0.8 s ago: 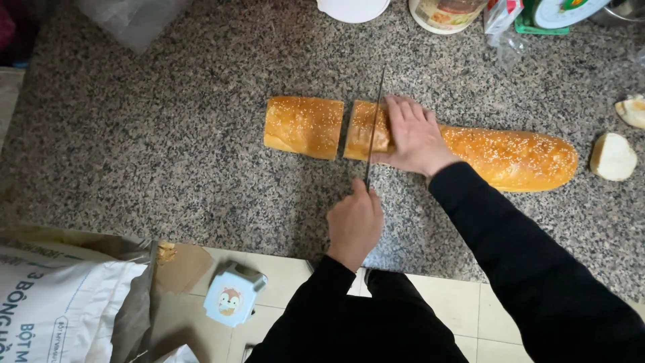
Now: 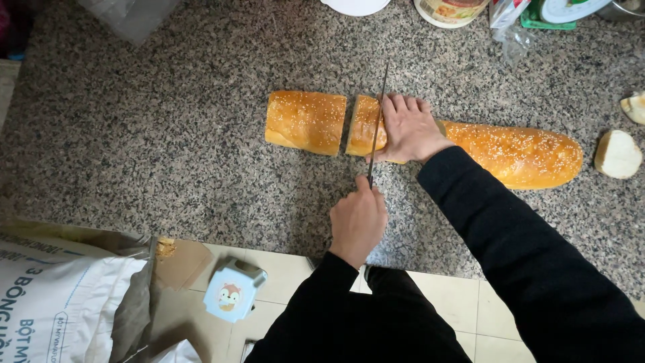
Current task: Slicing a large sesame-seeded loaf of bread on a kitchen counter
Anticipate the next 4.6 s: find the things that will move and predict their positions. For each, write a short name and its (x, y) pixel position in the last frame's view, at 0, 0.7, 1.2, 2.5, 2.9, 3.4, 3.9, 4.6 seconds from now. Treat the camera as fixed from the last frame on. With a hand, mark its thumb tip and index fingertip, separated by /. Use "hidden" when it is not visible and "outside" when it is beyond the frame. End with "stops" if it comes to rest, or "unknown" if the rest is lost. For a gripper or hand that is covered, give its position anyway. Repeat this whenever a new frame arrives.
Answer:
long bread knife: (376, 136) (375, 137) (373, 146) (369, 173) (367, 177) (367, 170) (367, 159) (363, 175)
left hand: (376, 191)/(361, 179) (374, 189)/(358, 177) (376, 202)/(361, 190) (370, 216)/(355, 202) (366, 216)/(355, 206) (369, 206)/(354, 196) (376, 193)/(357, 181) (366, 210)/(353, 197)

